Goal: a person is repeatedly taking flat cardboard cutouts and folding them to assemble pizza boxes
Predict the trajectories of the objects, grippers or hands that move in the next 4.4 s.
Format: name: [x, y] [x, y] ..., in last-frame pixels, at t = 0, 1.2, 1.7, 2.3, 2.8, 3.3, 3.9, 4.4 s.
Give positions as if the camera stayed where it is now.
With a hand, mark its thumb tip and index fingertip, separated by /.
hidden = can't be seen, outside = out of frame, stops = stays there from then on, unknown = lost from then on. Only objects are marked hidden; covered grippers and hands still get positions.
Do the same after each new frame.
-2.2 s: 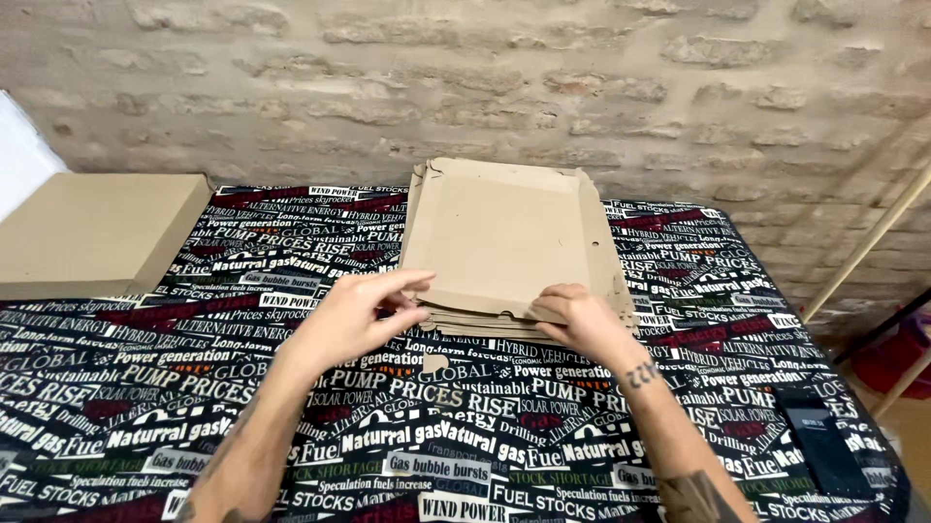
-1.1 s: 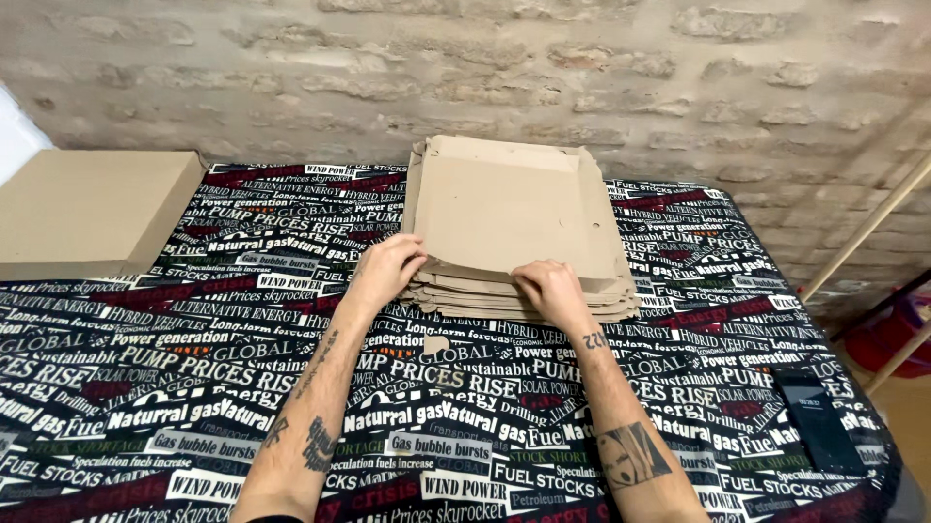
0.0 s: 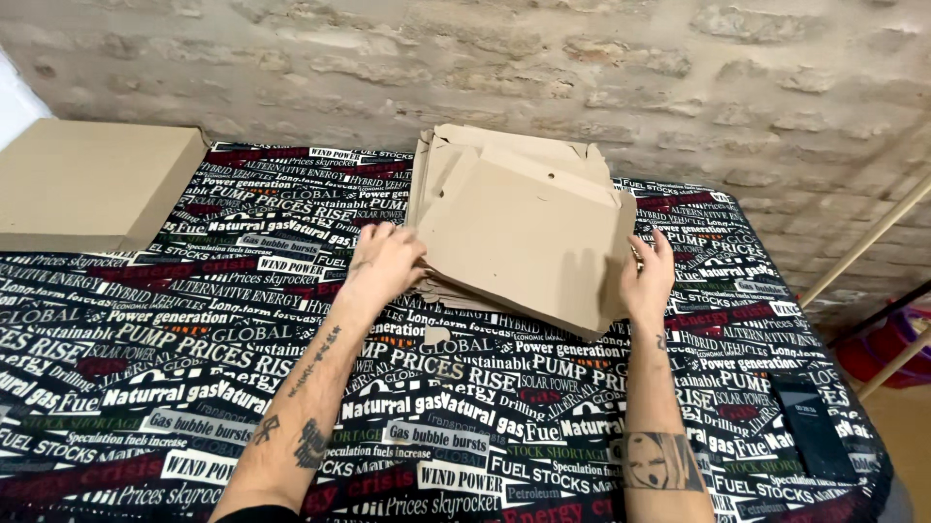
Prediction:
cardboard pizza box lid: [524, 240] [552, 239] [488, 229] [521, 224] [530, 226] [506, 228] [531, 227] [537, 228]
left hand: [420, 275]/[421, 256] [466, 304]/[479, 276] [408, 273]/[416, 253] [428, 303]/[442, 277] [442, 271]/[452, 263] [405, 267]/[412, 256] [437, 288]/[442, 285] [457, 295]/[466, 272]
right hand: [632, 257]/[630, 238] [510, 303]/[491, 298] [551, 293]/[546, 298] [516, 295]/[506, 287] [524, 299]/[504, 298] [611, 266]/[603, 261] [519, 288]/[512, 282] [510, 294]/[504, 291]

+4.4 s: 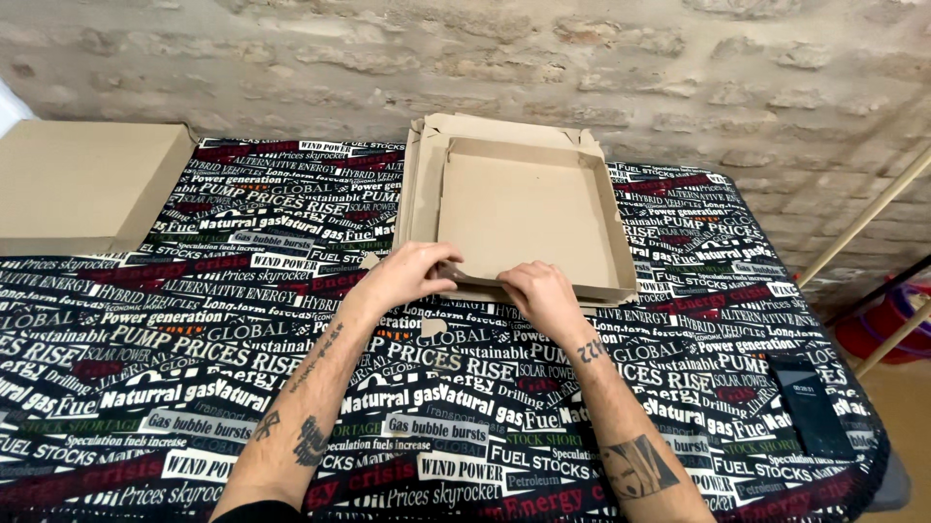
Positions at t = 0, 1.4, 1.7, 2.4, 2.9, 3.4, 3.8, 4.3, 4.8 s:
cardboard pizza box lid: [529, 218] [268, 367] [190, 380] [159, 379] stops
cardboard pizza box base: hidden [505, 204] [505, 204] [505, 204] [506, 197] [513, 194] [510, 273] [502, 320] [507, 318]
left hand: [451, 288]/[459, 264] [108, 478]/[110, 474] [15, 504]/[16, 497] [187, 455]/[184, 416] [400, 426]/[405, 397] [431, 397]/[437, 371] [399, 375]/[392, 338] [405, 416]/[407, 404] [415, 438]/[426, 402]
right hand: [505, 285]/[498, 282] [539, 409]/[532, 381] [532, 413]/[528, 385] [550, 284]/[548, 274] [551, 288]/[560, 287] [543, 264]/[544, 258] [574, 358]/[562, 351] [551, 421]/[540, 406] [552, 434]/[529, 415]

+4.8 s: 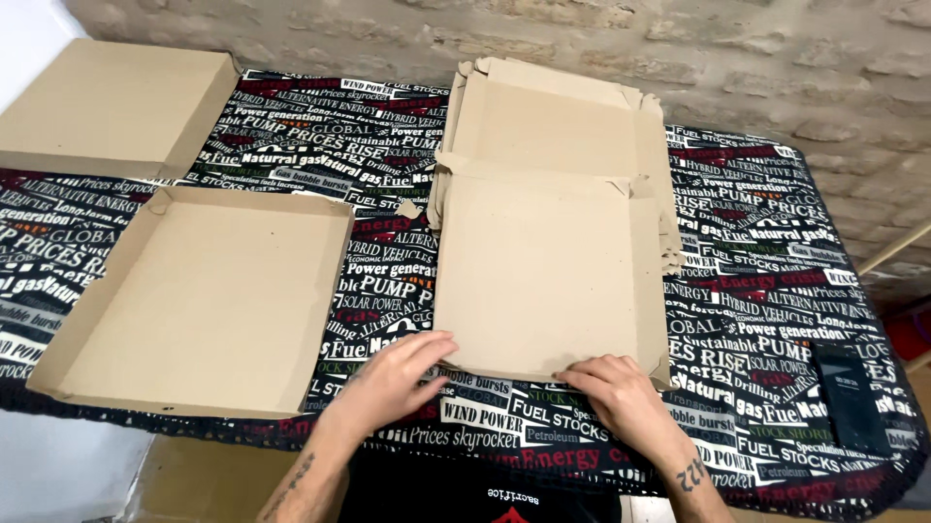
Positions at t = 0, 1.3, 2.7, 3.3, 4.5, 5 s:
cardboard pizza box base: [550, 273] [554, 289] [532, 349] [558, 288] [564, 296] [515, 283]
left hand: [445, 381]/[458, 348] [422, 380]/[425, 365] [378, 358]/[398, 315] [428, 378]/[430, 368] [434, 375]/[465, 350] [428, 385]/[428, 382]
right hand: [579, 394]/[558, 373] [544, 405]/[524, 389] [599, 473]/[590, 470] [654, 314]/[644, 293] [531, 418]/[519, 411] [602, 370]/[605, 341]

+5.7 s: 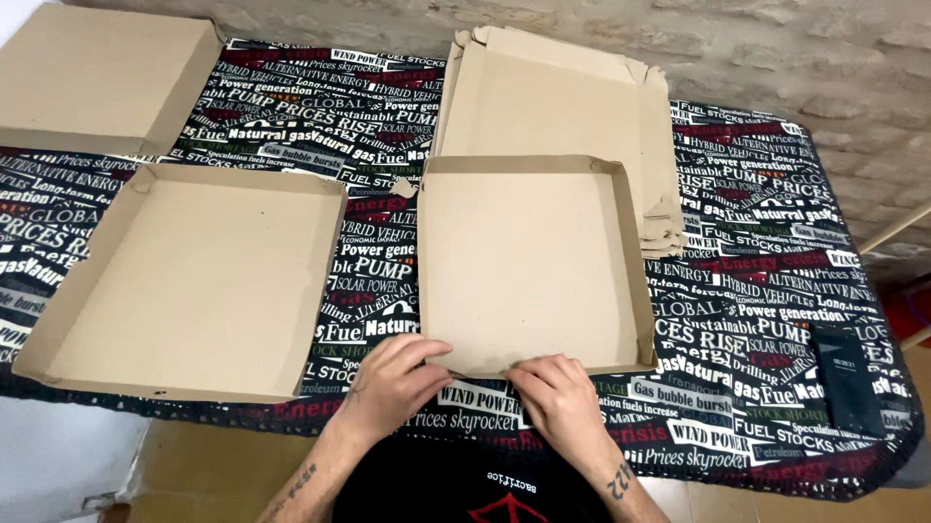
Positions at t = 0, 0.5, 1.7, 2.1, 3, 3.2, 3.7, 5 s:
cardboard pizza box lid: [196, 279] [196, 279] [451, 185] [592, 326] [507, 354] [506, 346] [496, 349] [490, 345]
cardboard pizza box base: [531, 264] [520, 308] [501, 453] hidden hidden hidden hidden hidden
left hand: [454, 382]/[444, 375] [376, 372]/[343, 332] [159, 397]/[175, 370] [375, 468]/[396, 416] [361, 438]/[361, 414] [365, 430]/[357, 392] [369, 435]/[358, 388] [362, 430]/[340, 379]
right hand: [513, 384]/[506, 371] [483, 433]/[477, 421] [655, 428]/[653, 340] [690, 475]/[695, 450] [609, 455]/[619, 414] [606, 446]/[626, 394] [603, 448]/[627, 392] [593, 441]/[621, 379]

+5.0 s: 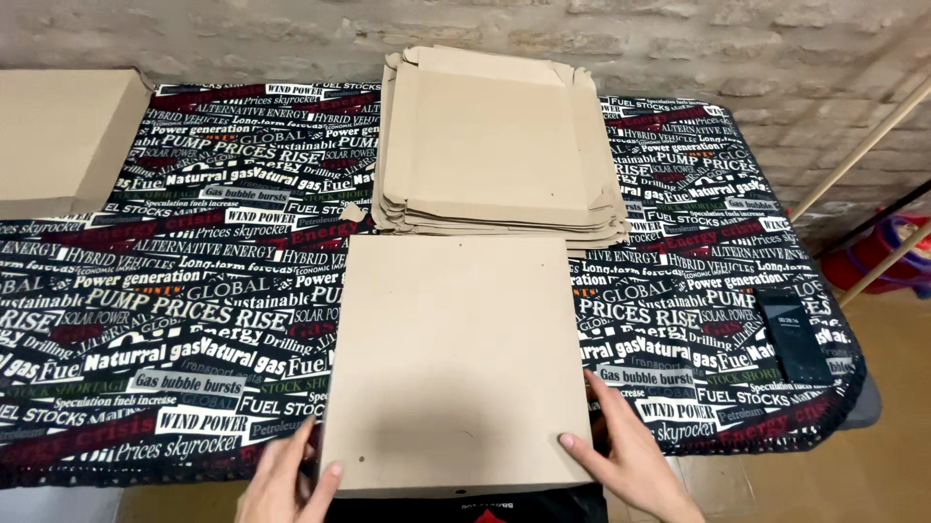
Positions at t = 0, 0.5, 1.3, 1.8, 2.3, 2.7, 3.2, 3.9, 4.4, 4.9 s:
cardboard pizza box lid: [454, 357] [460, 360] [461, 354] [460, 355] [470, 360] [470, 363] [470, 364] [472, 376] [343, 233] [202, 165]
left hand: [336, 464]/[309, 415] [371, 255]/[351, 285] [356, 233]/[359, 243] [354, 232]/[359, 230] [364, 236]/[376, 239] [364, 234]/[380, 236] [365, 237]/[381, 239] [365, 260]/[382, 250] [138, 213]/[157, 205] [76, 221]/[92, 222]
right hand: [565, 436]/[585, 371] [547, 252]/[561, 277] [557, 243]/[556, 254] [558, 240]/[558, 233] [565, 242]/[561, 231] [565, 240]/[557, 234] [577, 243]/[588, 240] [568, 242]/[556, 244] [576, 235]/[557, 235] [556, 253]/[541, 250]

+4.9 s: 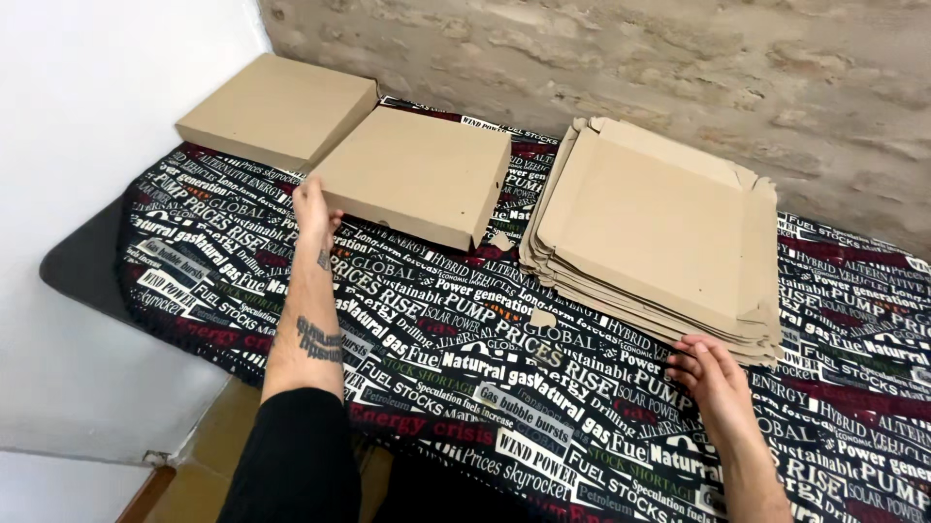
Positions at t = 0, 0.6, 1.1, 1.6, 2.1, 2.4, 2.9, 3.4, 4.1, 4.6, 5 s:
cardboard pizza box lid: [415, 167] [413, 149] [414, 140] [421, 145] stops
flat cardboard pizza box cutout: [662, 225] [662, 225] [662, 225] [671, 220] [670, 221] [664, 227] [668, 237] [663, 239] [660, 237] [616, 228] [608, 220]
left hand: [315, 180]/[320, 184] [462, 213]/[459, 190] [496, 189]/[471, 161] [558, 273]/[556, 248] [566, 252]/[567, 246] [560, 259]/[560, 256] [562, 281]/[569, 258] [569, 289]/[561, 275] [555, 291]/[545, 269] [509, 243]/[518, 224] [631, 344]/[655, 317]
right hand: [698, 346]/[681, 338] [682, 351]/[669, 345] [670, 351]/[663, 341] [665, 355]/[663, 343] [656, 316]/[673, 287] [638, 295]/[637, 286] [627, 305]/[630, 302] [619, 309]/[626, 310] [609, 316]/[619, 301] [700, 314]/[699, 299] [677, 332]/[665, 306]

